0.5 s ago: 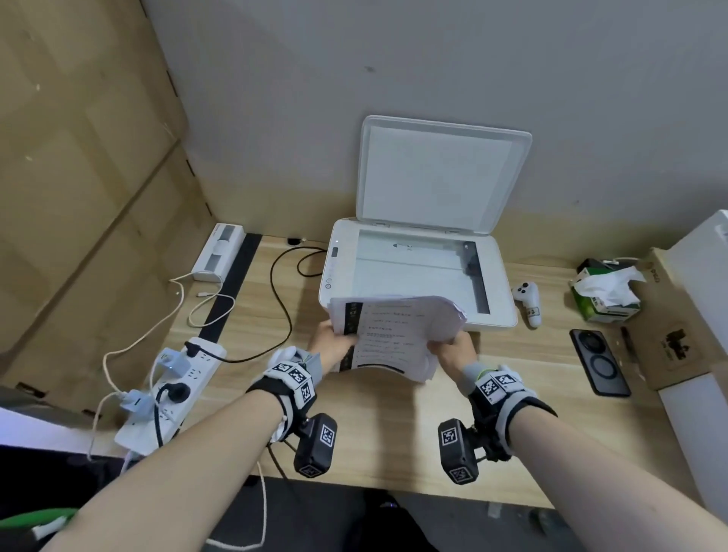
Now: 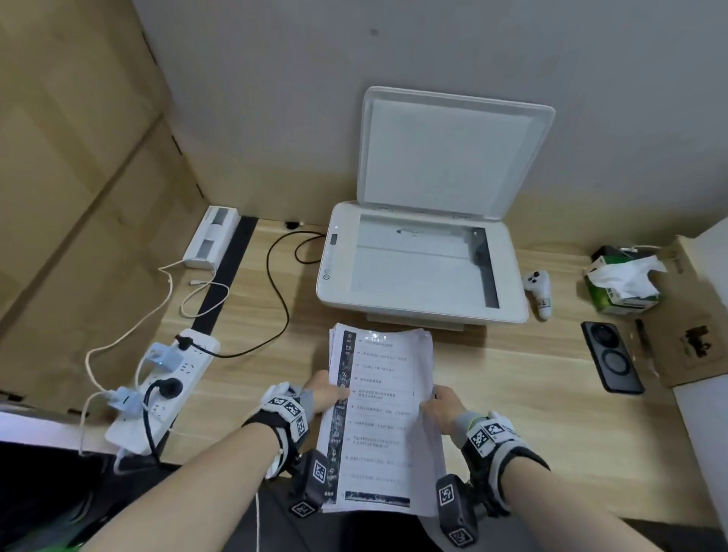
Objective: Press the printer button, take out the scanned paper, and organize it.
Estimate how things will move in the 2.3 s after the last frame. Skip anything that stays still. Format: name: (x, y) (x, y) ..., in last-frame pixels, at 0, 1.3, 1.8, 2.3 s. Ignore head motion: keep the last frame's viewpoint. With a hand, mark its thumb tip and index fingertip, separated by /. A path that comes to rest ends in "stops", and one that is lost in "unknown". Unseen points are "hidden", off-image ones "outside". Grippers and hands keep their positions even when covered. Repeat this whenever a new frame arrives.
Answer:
stack of printed paper sheets: (382, 415) (374, 381) stops
left hand: (353, 392)/(344, 386) (356, 296)/(359, 302) (367, 150)/(359, 141) (367, 141)/(365, 132)
right hand: (431, 412)/(428, 408) (443, 317)/(435, 319) (508, 174)/(514, 166) (513, 164)/(534, 155)

